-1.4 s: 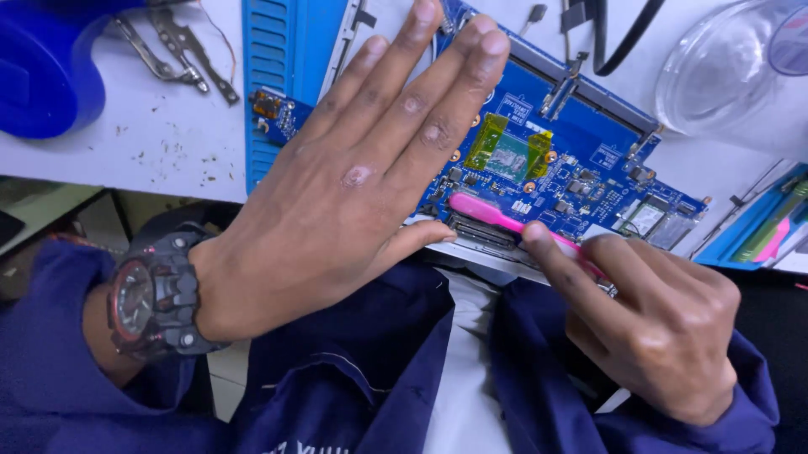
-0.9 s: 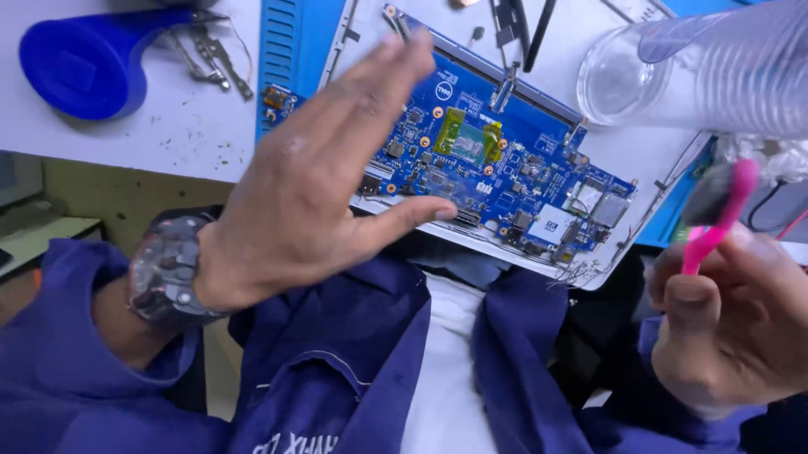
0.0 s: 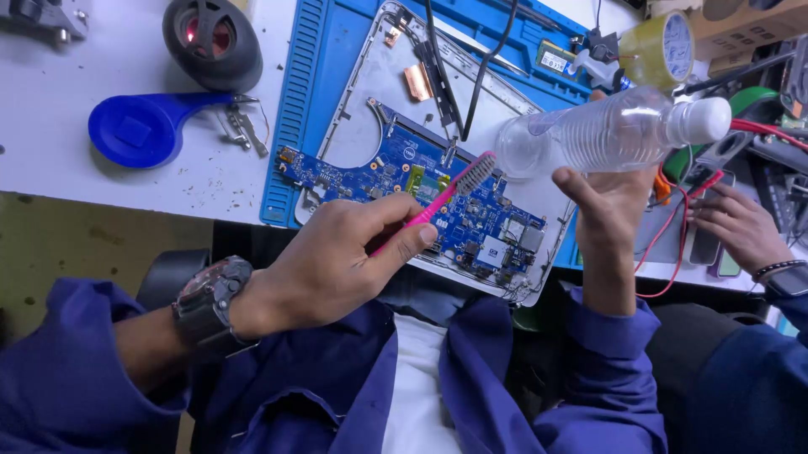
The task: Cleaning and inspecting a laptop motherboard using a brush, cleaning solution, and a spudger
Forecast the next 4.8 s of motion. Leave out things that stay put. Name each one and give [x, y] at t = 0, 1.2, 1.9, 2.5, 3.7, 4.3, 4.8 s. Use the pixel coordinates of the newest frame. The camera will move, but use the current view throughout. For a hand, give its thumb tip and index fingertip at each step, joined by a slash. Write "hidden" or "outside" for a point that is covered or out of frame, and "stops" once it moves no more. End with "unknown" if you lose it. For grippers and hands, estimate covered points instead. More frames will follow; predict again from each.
pink toothbrush: [431, 209] [294, 194] [298, 191] [300, 192] [270, 181] [284, 185] [285, 185]
clear plastic bottle: [606, 135] [548, 242] [531, 242] [512, 237] [477, 240] [475, 230] [482, 232]
left hand: [431, 232]/[402, 248] [381, 214]/[366, 240] [363, 210]/[365, 238] [363, 214]/[364, 241] [337, 178]/[347, 217] [327, 187]/[348, 239] [332, 185]/[351, 230]
right hand: [566, 170]/[645, 100] [511, 245]/[526, 208] [498, 237]/[519, 214] [492, 238]/[510, 212] [463, 242]/[487, 214] [490, 242]/[489, 203] [503, 226]/[502, 203]

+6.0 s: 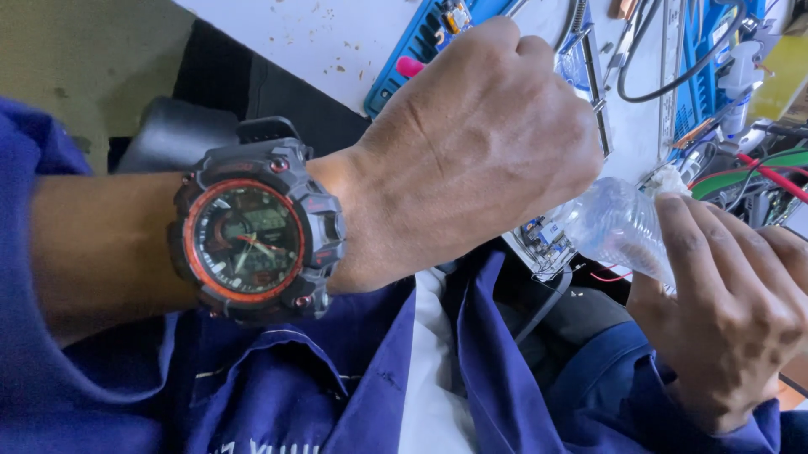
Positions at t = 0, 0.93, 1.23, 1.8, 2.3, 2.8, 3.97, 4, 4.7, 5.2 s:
pink toothbrush: [409, 67] [612, 137] [687, 195] [571, 210] [526, 204] [529, 205] [531, 197] [530, 194] [532, 196] [528, 213]
clear plastic bottle: [629, 235] [768, 186] [706, 175] stops
left hand: [501, 102]/[510, 174] [625, 152]/[628, 139] [707, 245]/[699, 229] [513, 216]/[667, 93] [500, 220]/[650, 84] [509, 216]/[655, 88] [506, 214]/[639, 82] stops
right hand: [629, 239]/[659, 200] [681, 218]/outside [718, 298]/[727, 275] [598, 244]/[607, 219] [568, 240]/[569, 212] [570, 236]/[566, 210] [574, 232]/[566, 207] [572, 226]/[566, 203] [572, 230]/[566, 206] [577, 238]/[567, 216]

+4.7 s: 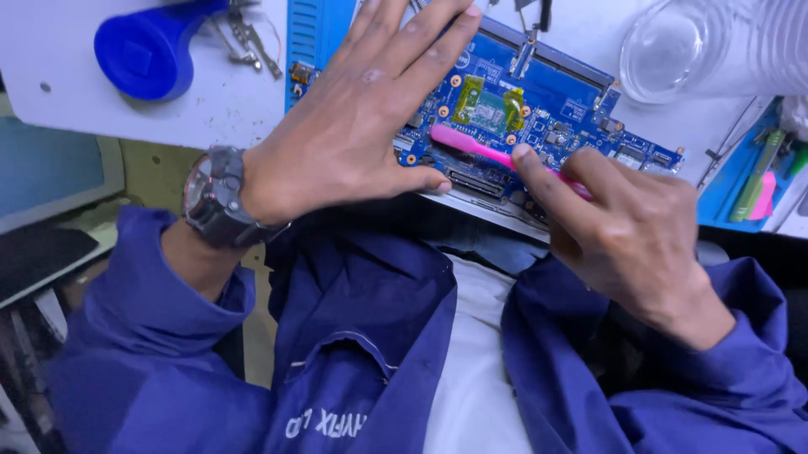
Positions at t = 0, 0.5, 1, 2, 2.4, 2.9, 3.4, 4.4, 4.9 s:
pink toothbrush: [499, 156] [511, 176] [543, 174] outside [712, 136] stops
crumpled white tissue: outside outside outside outside outside [676, 245] [421, 139] [400, 147] [390, 165]
left hand: [454, 191]/[479, 10] [457, 189]/[477, 6] [459, 194]/[479, 10] [454, 204]/outside [435, 208]/[466, 8] [418, 211]/[451, 10] [421, 201]/[440, 9] stops
right hand: [558, 179]/[517, 155] [585, 187]/[537, 165] [604, 186]/[556, 166] outside outside [731, 261]/[725, 233] [486, 172]/[431, 161] [442, 146]/[412, 144] [418, 162]/[386, 156]

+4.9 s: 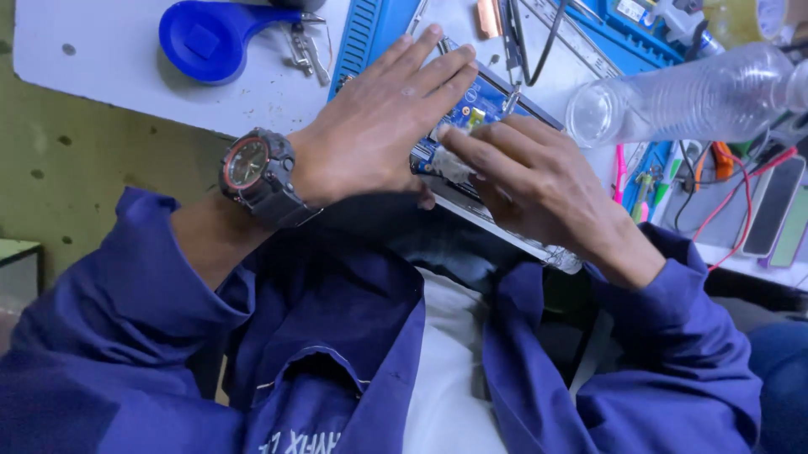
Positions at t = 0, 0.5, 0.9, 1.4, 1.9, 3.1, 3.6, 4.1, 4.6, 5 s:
crumpled white tissue: [451, 160] [465, 171] [487, 144] [476, 159] [467, 141] [452, 150] [472, 147] [469, 157] [559, 164] [493, 158]
left hand: [430, 210]/[476, 67] [434, 213]/[481, 75] [440, 216]/[487, 77] [439, 213]/[485, 75] [445, 190]/[479, 79] [441, 151]/[474, 78] [433, 191]/[480, 81] [430, 186]/[480, 80] [431, 151]/[491, 84] [430, 127]/[498, 77]
right hand: [470, 162]/[444, 155] [481, 175]/[470, 170] [503, 152]/[487, 142] [493, 167]/[478, 159] [499, 166]/[471, 158] [462, 160]/[463, 180] [495, 164]/[460, 149] [486, 162]/[484, 163] [580, 163]/[560, 158] [517, 152]/[490, 151]

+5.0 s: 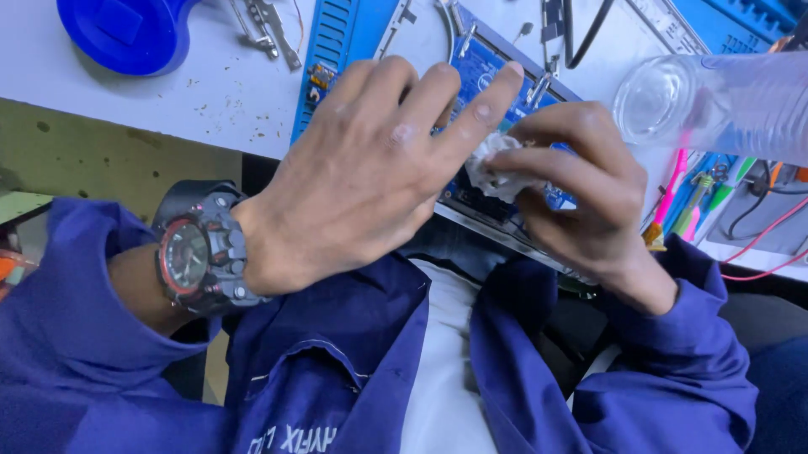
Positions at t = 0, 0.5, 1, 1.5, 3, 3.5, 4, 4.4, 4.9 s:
crumpled white tissue: [501, 166] [488, 178] [504, 192] hidden [497, 161] [465, 171] [438, 179] [451, 170] [468, 163]
left hand: [416, 132]/[510, 70] [398, 139]/[474, 76] [393, 137]/[480, 77] [396, 139]/[482, 78] [377, 140]/[486, 30] [388, 135]/[487, 6] [386, 129]/[483, 6] [391, 136]/[491, 11] [392, 141]/[491, 29]
right hand: [531, 167]/[494, 166] [495, 188]/[493, 186] [521, 189]/[501, 186] [441, 179]/[463, 195] [518, 148]/[502, 128] [478, 146]/[448, 145] [484, 149]/[457, 152] [471, 150]/[478, 170] [467, 170]/[457, 134]

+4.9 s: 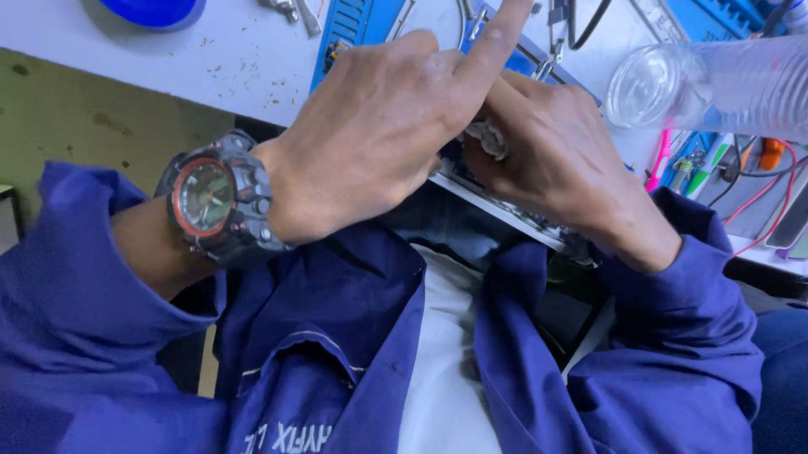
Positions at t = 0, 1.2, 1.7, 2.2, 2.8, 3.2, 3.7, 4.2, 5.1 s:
crumpled white tissue: [487, 136] [491, 140] [519, 127] [475, 132] [470, 143] [516, 149] [607, 134] [509, 148] [503, 174]
left hand: [418, 111]/outside [436, 132]/outside [433, 129]/outside [433, 124]/outside [432, 138]/outside [416, 100]/outside [406, 97]/outside [403, 95]/outside [413, 81]/outside
right hand: [485, 144]/[479, 107] [505, 158]/[484, 149] [545, 136]/[513, 138] [507, 135]/[477, 123] [513, 134]/[492, 138] [528, 148]/[505, 137] [593, 132]/[578, 132] [525, 159]/[527, 161] [540, 183]/[519, 165]

